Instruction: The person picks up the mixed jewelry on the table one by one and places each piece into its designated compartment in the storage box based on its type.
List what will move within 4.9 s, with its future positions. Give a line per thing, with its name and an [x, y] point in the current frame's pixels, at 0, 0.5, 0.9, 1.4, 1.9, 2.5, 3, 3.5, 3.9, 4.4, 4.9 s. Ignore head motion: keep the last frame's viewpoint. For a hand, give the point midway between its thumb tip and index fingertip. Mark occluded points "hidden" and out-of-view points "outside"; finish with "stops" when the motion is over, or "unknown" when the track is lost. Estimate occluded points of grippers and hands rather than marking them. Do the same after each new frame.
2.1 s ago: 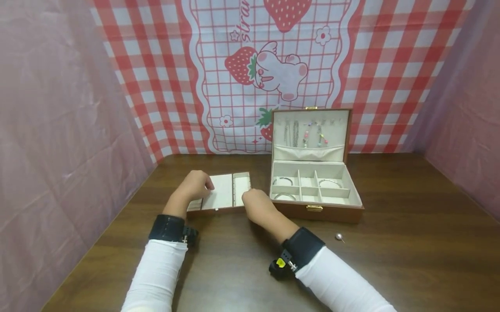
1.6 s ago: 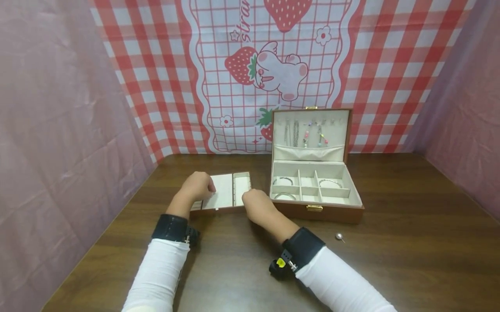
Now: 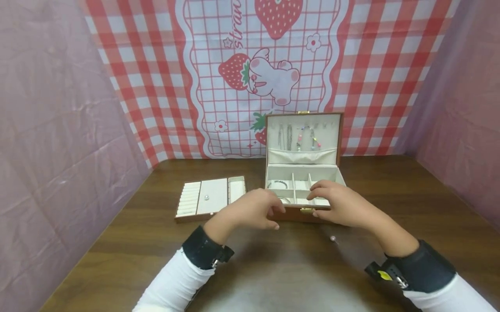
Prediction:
pearl stud earring: [333, 238] [333, 238] [334, 238] [332, 238] [316, 225] [270, 208] [225, 182] [197, 179] [198, 191] [198, 195] [197, 198]
left hand: [285, 220] [322, 239] [338, 237] [335, 238] [321, 224] [277, 207] [235, 182] [208, 179] [207, 192] [206, 197] [207, 201]
right hand: [314, 207] [325, 207] [337, 200] [340, 199] [328, 203] [303, 199] [291, 198] [259, 199] [238, 205] [249, 209] [251, 208]

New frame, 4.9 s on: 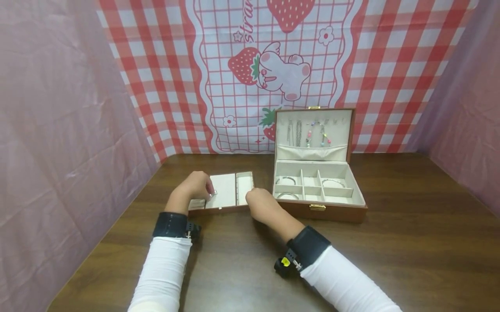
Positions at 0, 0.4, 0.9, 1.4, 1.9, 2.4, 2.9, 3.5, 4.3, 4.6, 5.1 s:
jewelry tray with cream lining: [220, 192] [220, 192] [220, 192] [220, 192] [219, 193] [212, 192] [206, 180] [211, 171] [234, 164] [244, 162] [263, 160]
left hand: [215, 196] [216, 196] [208, 188] [191, 187] [194, 198] [185, 198] [173, 185] [178, 177] [199, 169] [205, 169] [223, 166]
right hand: [259, 205] [259, 205] [257, 194] [254, 194] [256, 196] [250, 196] [249, 186] [256, 179] [280, 167] [289, 162] [308, 158]

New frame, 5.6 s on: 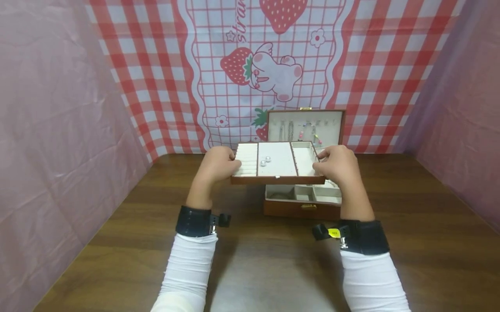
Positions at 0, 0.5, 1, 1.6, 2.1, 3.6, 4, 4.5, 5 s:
jewelry tray with cream lining: [277, 162] [301, 164] [316, 167] [312, 167] [311, 171] [309, 180] [308, 180] stops
left hand: [236, 165] [256, 169] [278, 167] [274, 168] [275, 170] [271, 183] stops
right hand: [321, 162] [344, 163] [358, 168] [353, 168] [352, 176] [347, 182] [347, 185] stops

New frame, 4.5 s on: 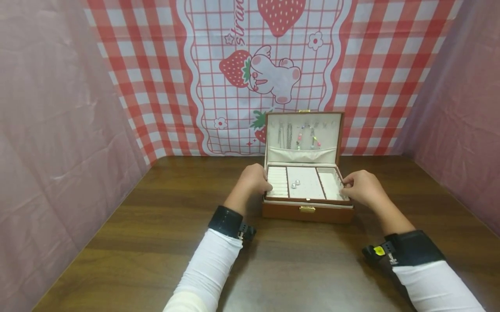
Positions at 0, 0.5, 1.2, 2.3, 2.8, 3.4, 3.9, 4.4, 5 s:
brown jewelry box: [306, 180] [306, 180] [306, 180] [309, 179] [310, 179] [311, 181] [312, 187] stops
left hand: [269, 187] [267, 185] [274, 176] [271, 113] [273, 120] [269, 143] [270, 169] [270, 189] [283, 190]

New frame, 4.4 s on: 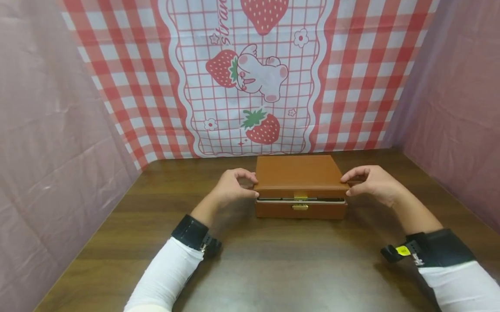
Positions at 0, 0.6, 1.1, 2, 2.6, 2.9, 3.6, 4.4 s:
brown jewelry box: [300, 186] [300, 185] [300, 186] [299, 186] [299, 185] [299, 186] [300, 185] [283, 182]
left hand: [262, 188] [275, 188] [303, 194] [302, 196] [302, 196] [303, 195] [267, 169] [259, 175]
right hand: [347, 188] [341, 189] [310, 192] [310, 196] [309, 195] [309, 195] [336, 168] [317, 170]

